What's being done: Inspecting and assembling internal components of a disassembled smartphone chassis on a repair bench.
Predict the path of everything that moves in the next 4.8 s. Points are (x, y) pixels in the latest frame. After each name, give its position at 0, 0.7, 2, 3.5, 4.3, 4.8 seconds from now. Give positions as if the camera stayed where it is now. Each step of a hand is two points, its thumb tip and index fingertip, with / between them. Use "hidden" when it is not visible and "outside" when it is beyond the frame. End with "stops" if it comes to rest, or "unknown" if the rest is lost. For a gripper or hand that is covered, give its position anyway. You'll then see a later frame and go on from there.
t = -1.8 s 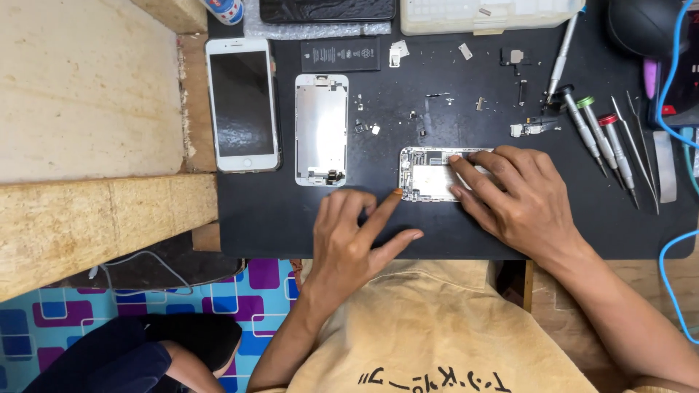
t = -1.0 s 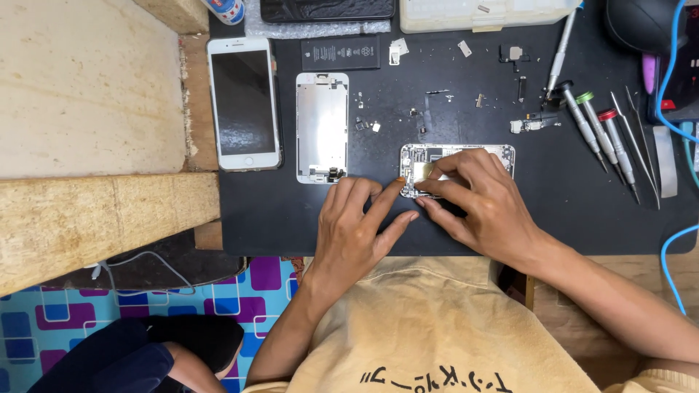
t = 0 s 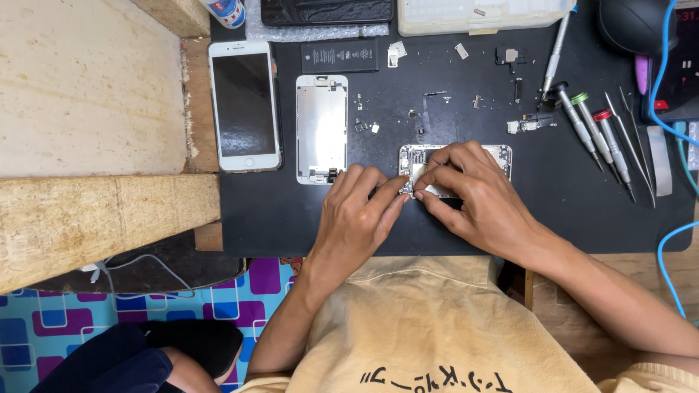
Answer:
left hand: (405, 190)/(406, 176) (403, 189)/(407, 176) (424, 211)/(411, 181) (442, 238)/(431, 164) (444, 241)/(431, 163) (447, 244)/(434, 162)
right hand: (421, 194)/(417, 189) (422, 189)/(425, 191) (445, 200)/(443, 165) (430, 216)/(418, 198) (436, 206)/(416, 195) (454, 190)/(454, 161)

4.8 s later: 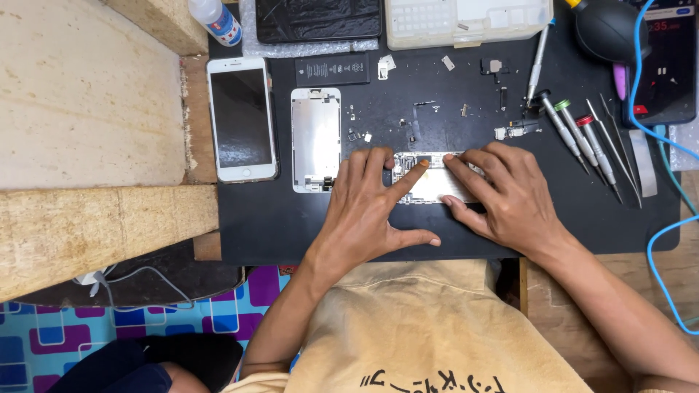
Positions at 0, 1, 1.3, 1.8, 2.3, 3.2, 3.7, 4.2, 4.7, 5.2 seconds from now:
left hand: (440, 246)/(424, 167) (437, 242)/(407, 191) (451, 230)/(432, 169) (448, 222)/(432, 165) (446, 215)/(430, 165) (440, 210)/(431, 164) (433, 200)/(432, 162) stops
right hand: (445, 194)/(444, 166) (437, 209)/(444, 168) (448, 208)/(454, 169) (459, 201)/(466, 166) (460, 199)/(464, 168) (473, 199)/(499, 155) (468, 199)/(469, 166) (470, 200)/(469, 167) (469, 201)/(476, 162) (472, 200)/(481, 162)

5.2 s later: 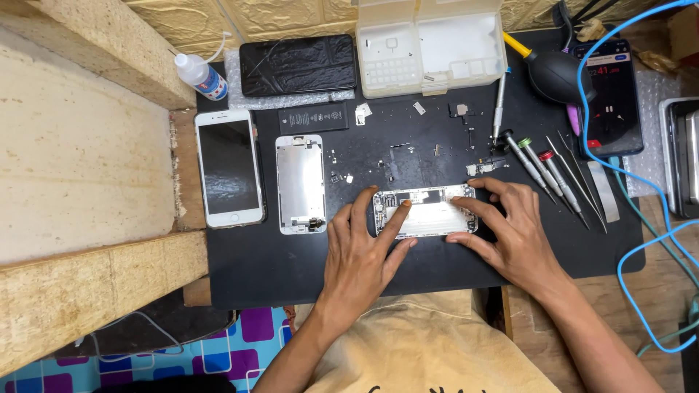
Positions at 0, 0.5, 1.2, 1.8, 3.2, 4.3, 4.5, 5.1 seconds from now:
left hand: (413, 239)/(409, 203) (409, 237)/(404, 202) (407, 237)/(400, 203) (407, 240)/(400, 206) (405, 243)/(377, 198) stops
right hand: (450, 234)/(455, 199) (446, 233)/(441, 201) (446, 234)/(441, 203) (407, 150)/(405, 142) (395, 153)/(396, 145) (394, 163)/(391, 154) (391, 163)/(388, 143) (423, 204)/(434, 192)

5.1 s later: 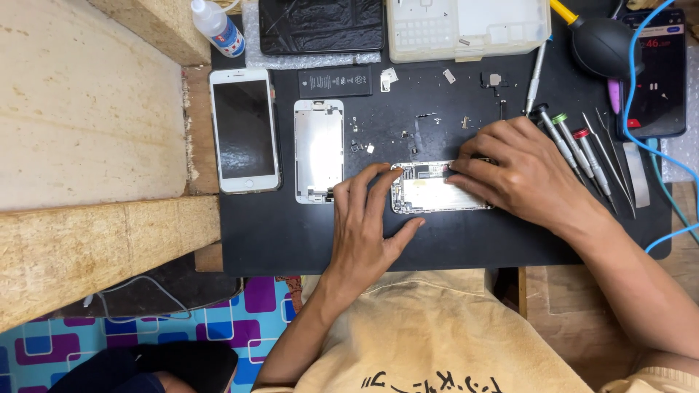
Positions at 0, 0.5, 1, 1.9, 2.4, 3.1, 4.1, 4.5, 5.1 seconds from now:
left hand: (423, 218)/(400, 173) (422, 220)/(402, 175) (420, 221)/(403, 174) (420, 215)/(401, 198) (413, 215)/(396, 201) (417, 220)/(392, 193) (424, 220)/(395, 190) (426, 220)/(395, 191) (419, 217)/(399, 187)
right hand: (447, 177)/(459, 165) (444, 177)/(453, 165) (449, 176)/(453, 172) (464, 178)/(470, 168) (412, 208)/(413, 208) (406, 208)/(414, 206) (457, 186)/(467, 159) (446, 178)/(460, 161) (458, 176)/(459, 164)

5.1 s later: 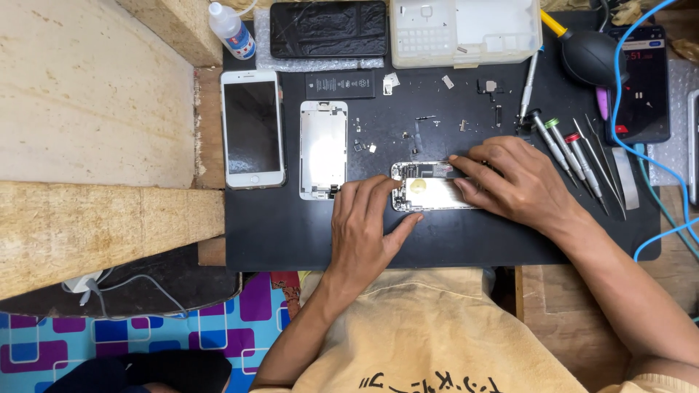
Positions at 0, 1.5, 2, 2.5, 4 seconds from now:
phone logic board: (437, 170) (479, 98) (452, 33) stops
black flex cable with metal bracket: (417, 130) (402, 145) (403, 183) (416, 184) (410, 174)
left hand: (420, 214)/(401, 183) (396, 129)/(396, 132) (392, 172)/(394, 170) (407, 170)/(408, 172) (398, 161)/(404, 155)
right hand: (457, 175)/(458, 164) (516, 107)/(517, 89) (484, 44)/(485, 26) (482, 54)/(485, 27) (428, 165)/(431, 166)

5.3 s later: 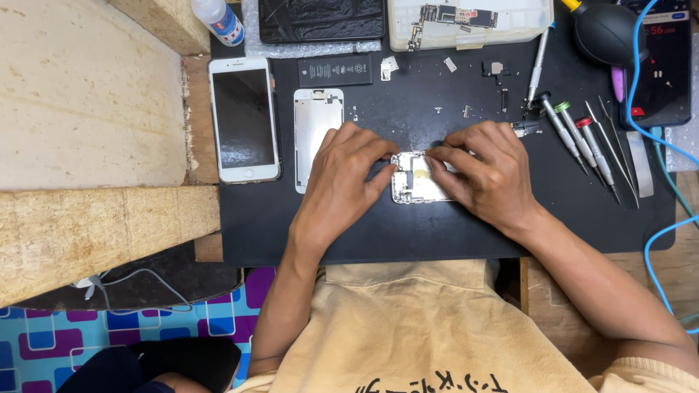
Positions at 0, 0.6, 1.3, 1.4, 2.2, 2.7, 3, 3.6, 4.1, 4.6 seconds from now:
black flex cable with metal bracket: (412, 167) (413, 168) (411, 111) (408, 106) stops
red-capped precision screwdriver: (598, 157) (598, 157) (598, 157) (598, 157) (598, 157) (599, 135) (635, 136) (426, 150) stops
left hand: (393, 168)/(399, 153) (389, 163)/(394, 151) (368, 183)/(368, 181) (367, 183)/(367, 179) (386, 191)/(381, 185) (389, 192)/(383, 183) (392, 194)/(384, 182) stops
right hand: (432, 153)/(434, 156) (432, 155)/(434, 157) (428, 98)/(430, 92) (425, 93)/(426, 87) (599, 154)/(605, 144) (586, 147)/(598, 146) (639, 130)/(658, 117) (417, 157)/(448, 114) (412, 158)/(436, 117) (412, 160)/(435, 121)

